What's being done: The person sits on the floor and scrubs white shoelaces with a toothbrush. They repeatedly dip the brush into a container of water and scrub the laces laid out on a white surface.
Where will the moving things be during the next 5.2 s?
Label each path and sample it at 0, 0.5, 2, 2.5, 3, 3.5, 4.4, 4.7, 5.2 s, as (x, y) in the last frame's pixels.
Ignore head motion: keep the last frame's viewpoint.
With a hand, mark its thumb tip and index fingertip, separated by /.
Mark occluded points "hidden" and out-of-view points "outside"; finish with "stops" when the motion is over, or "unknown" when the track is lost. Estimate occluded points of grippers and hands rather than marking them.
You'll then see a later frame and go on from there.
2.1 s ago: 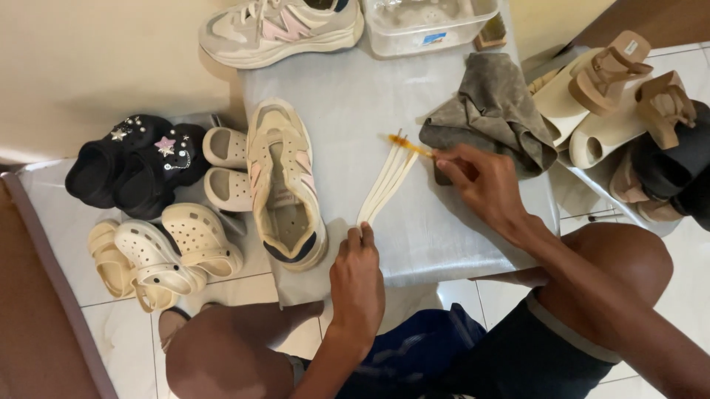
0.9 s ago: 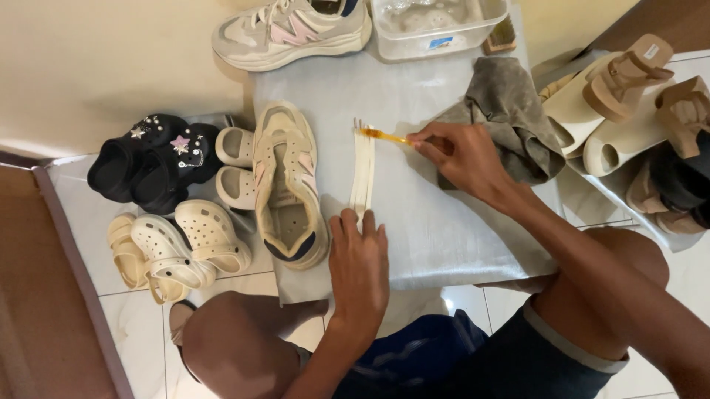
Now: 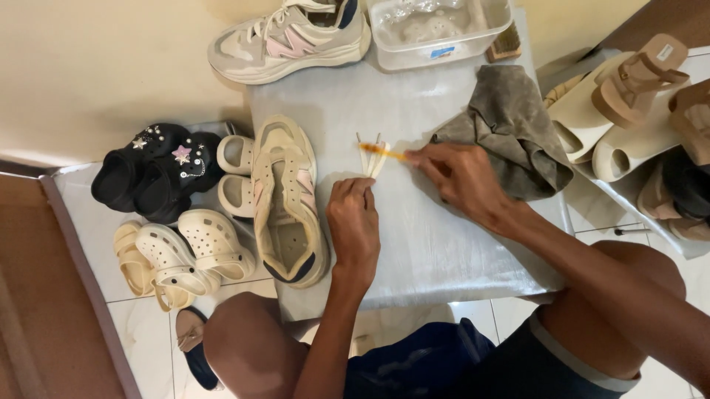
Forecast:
orange toothbrush: (397, 156) (396, 168) (396, 181) (412, 157) (407, 168) (409, 176) (411, 168) (416, 161) (404, 178)
left hand: (365, 188)/(373, 184) (367, 189)/(373, 185) (366, 186)/(363, 181) stops
right hand: (417, 163)/(411, 162) (412, 176)/(404, 174) (417, 186)/(408, 187) (428, 170)/(421, 168) (422, 179)/(417, 181) (425, 186)/(419, 187) (426, 183)/(419, 177) (434, 176)/(425, 170) (428, 195)/(421, 182)

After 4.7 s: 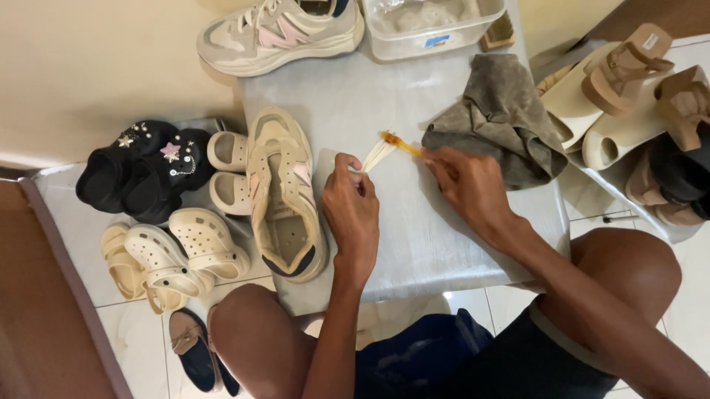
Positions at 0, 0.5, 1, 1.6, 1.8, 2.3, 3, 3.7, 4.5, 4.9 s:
orange toothbrush: (414, 151) (403, 168) (409, 165) (404, 161) (408, 155) (401, 168) (403, 165) (408, 169) (417, 170) (417, 179)
left hand: (362, 180)/(359, 172) (363, 179)/(359, 171) (364, 177)/(359, 171) (366, 178)/(360, 174) (365, 179)/(362, 174) (366, 180)/(363, 170) (369, 182)/(366, 170) (371, 182)/(368, 171) (375, 182)/(378, 176) (380, 181)/(378, 175)
right hand: (433, 165)/(423, 160) (427, 185)/(420, 172) (424, 183)/(420, 173) (421, 178)/(415, 170) (430, 171)/(420, 164) (421, 180)/(412, 173) (419, 179)/(411, 172) (429, 185)/(418, 177) (438, 181)/(430, 171) (439, 188)/(431, 181)

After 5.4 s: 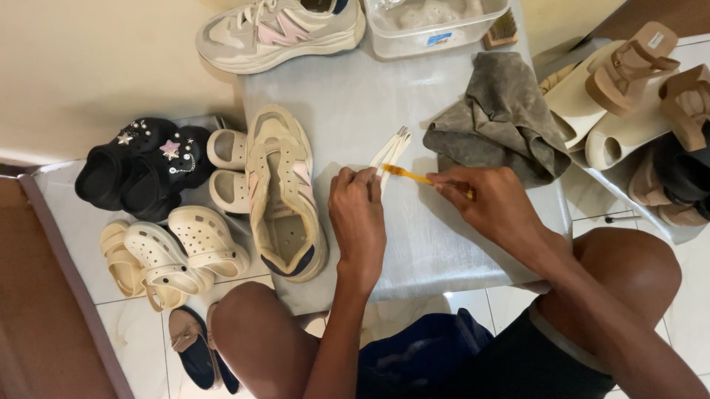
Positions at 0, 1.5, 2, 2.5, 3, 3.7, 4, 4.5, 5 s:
orange toothbrush: (419, 178) (419, 181) (420, 191) (427, 178) (418, 177) (394, 184) (395, 178) (399, 187) (423, 154)
bunch of white shoelaces: (387, 158) (386, 160) (388, 163) (387, 164) (387, 156) (372, 170) (376, 172) (379, 172) (383, 173)
left hand: (377, 179)/(375, 173) (378, 183)/(373, 171) (377, 184)/(372, 173) (374, 183)/(370, 168) (376, 182)/(379, 170) (369, 211)/(371, 205) (373, 211)/(375, 203) (375, 216)/(379, 200) (375, 220)/(377, 203)
right hand: (441, 190)/(432, 180) (440, 193)/(431, 183) (442, 198)/(433, 192) (445, 193)/(439, 179) (436, 186)/(427, 177) (418, 194)/(399, 184) (418, 192)/(401, 180) (426, 199)/(408, 186) (443, 183)/(433, 152)

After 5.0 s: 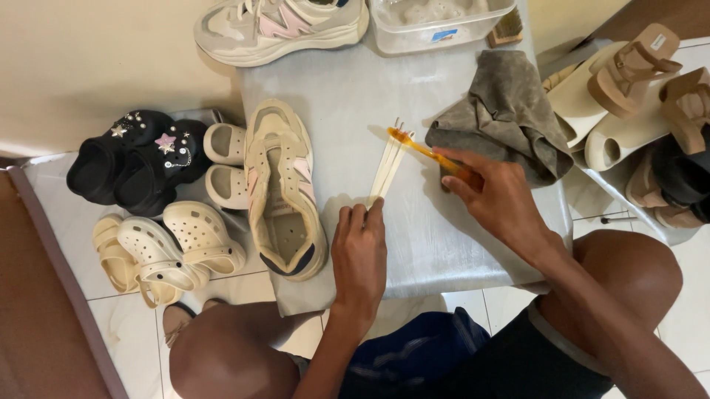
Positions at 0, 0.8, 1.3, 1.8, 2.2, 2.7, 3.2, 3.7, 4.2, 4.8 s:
orange toothbrush: (427, 152) (414, 179) (436, 107) outside outside (474, 16) (459, 54) (423, 168) (403, 206) (432, 160)
left hand: (377, 218)/(380, 201) (377, 220)/(382, 205) (375, 220)/(382, 205) (371, 226)/(376, 206) (373, 225)/(378, 205) (373, 230)/(378, 204) (369, 240)/(379, 206) (375, 234)/(385, 205) (370, 247)/(380, 206) (372, 248)/(381, 207)
right hand: (448, 182)/(438, 150) (438, 192)/(430, 177) (464, 147)/(467, 121) outside (509, 2)/outside (510, 53)/(495, 20) (474, 79)/(477, 61) (442, 186)/(433, 183) (424, 220)/(417, 213) (451, 183)/(447, 168)

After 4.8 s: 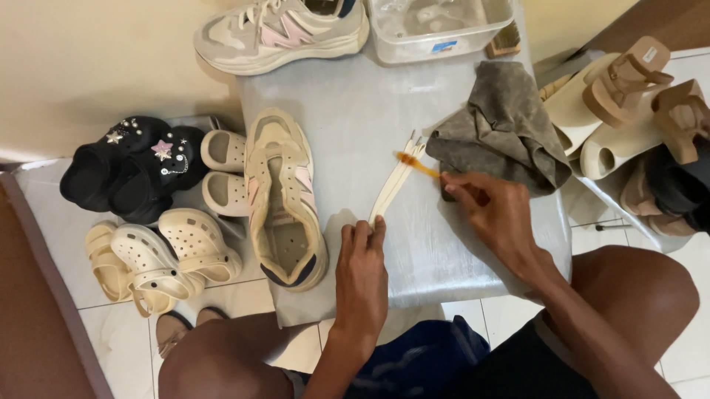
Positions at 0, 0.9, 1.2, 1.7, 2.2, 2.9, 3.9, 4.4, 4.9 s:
orange toothbrush: (430, 172) (416, 205) (445, 171) (404, 150) (416, 162) (409, 192) (435, 153) (427, 171) (411, 200)
bunch of white shoelaces: (392, 186) (395, 185) (393, 185) (367, 175) (370, 178) stops
left hand: (370, 259)/(379, 218) (373, 258)/(380, 219) (373, 256)/(378, 216) (363, 239)/(370, 211) stops
right hand: (450, 195)/(446, 180) (439, 220)/(430, 213) (466, 194)/(462, 179) (425, 161)/(414, 157) (438, 179)/(430, 172) (429, 206)/(419, 200) (449, 170)/(446, 162) (440, 184)/(438, 177) (434, 210)/(423, 203)

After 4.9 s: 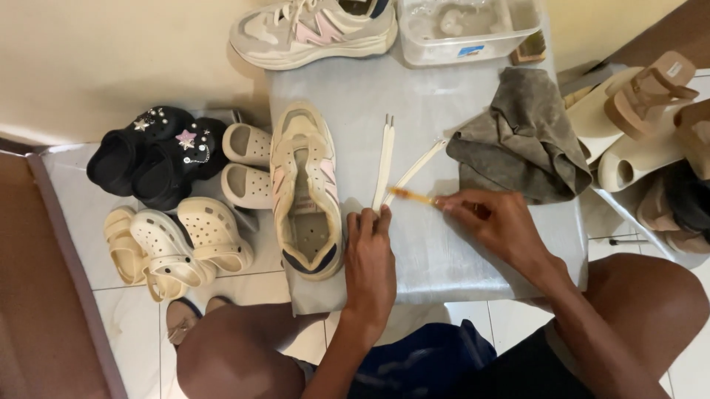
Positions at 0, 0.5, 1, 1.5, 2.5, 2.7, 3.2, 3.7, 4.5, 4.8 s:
orange toothbrush: (427, 199) (461, 172) (431, 156) (420, 147) (423, 191) (427, 182) (423, 196) (418, 212) (432, 185) (419, 195)
bunch of white shoelaces: (389, 180) (390, 180) (388, 174) (386, 176) (399, 178) (399, 178) (402, 174) (403, 176) (407, 173) (405, 171)
left hand: (380, 238)/(387, 210) (381, 239)/(387, 212) (383, 240)/(388, 213) (383, 239)/(389, 214) (385, 232)/(394, 218) (385, 228)/(395, 224) (380, 221)/(384, 215) (383, 220)/(383, 218) (383, 212)/(385, 218) (382, 215)/(388, 214)
right hand: (450, 210)/(439, 203) (472, 188)/(472, 181) (446, 169)/(442, 163) (438, 159)/(430, 152) (447, 199)/(441, 191) (448, 197)/(443, 187) (443, 209)/(442, 206) (438, 222)/(436, 225) (448, 197)/(453, 197) (437, 208)/(437, 206)

